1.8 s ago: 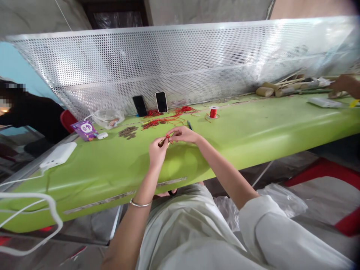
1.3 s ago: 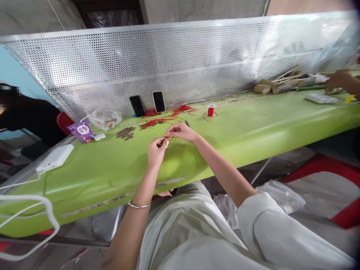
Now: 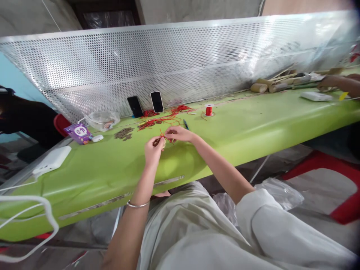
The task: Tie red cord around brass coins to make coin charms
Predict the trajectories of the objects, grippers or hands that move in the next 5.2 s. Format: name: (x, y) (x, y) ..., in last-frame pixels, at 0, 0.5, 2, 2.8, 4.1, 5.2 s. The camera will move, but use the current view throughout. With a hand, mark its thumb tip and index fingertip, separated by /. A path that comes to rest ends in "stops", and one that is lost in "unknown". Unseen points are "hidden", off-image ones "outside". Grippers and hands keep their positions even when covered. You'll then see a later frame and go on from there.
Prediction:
right hand: (165, 137)/(166, 137) (165, 138)/(166, 140) (170, 136)/(171, 139) (171, 137)/(174, 138) (165, 134)/(166, 135) (167, 138)/(166, 140)

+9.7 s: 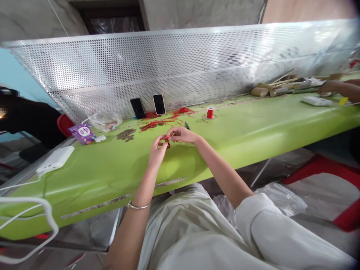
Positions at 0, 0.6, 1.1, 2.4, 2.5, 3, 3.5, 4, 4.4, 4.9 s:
right hand: (168, 140)/(168, 138) (169, 139)/(168, 139) (172, 132)/(169, 132) (170, 144)/(166, 143) (170, 143)/(165, 141) (168, 142)/(167, 142) (169, 143)/(170, 145) (169, 143)/(169, 148) (171, 137)/(170, 140) (172, 132)/(174, 135)

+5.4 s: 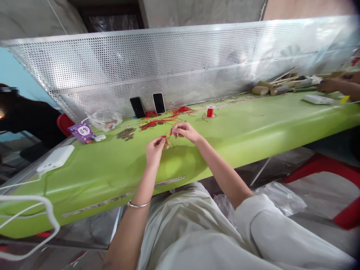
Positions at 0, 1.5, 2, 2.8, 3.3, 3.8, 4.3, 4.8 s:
right hand: (172, 130)/(173, 135) (168, 145)/(166, 144) (168, 133)/(170, 135) (168, 139)/(172, 143) (168, 139)/(172, 143) (168, 139)/(170, 144) (167, 139)/(168, 139) (168, 139)/(168, 139)

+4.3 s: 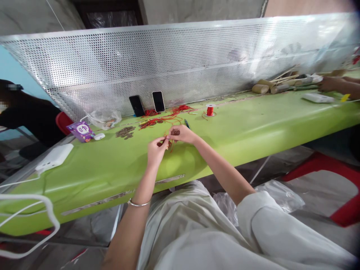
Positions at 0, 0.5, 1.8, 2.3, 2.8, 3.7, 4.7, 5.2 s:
left hand: (169, 139)/(170, 140) (170, 140)/(171, 140) (165, 137)/(164, 138) (163, 135)/(162, 136) (167, 138)/(166, 138) (171, 140)/(170, 142) (164, 135)/(164, 137) (166, 136)/(164, 136)

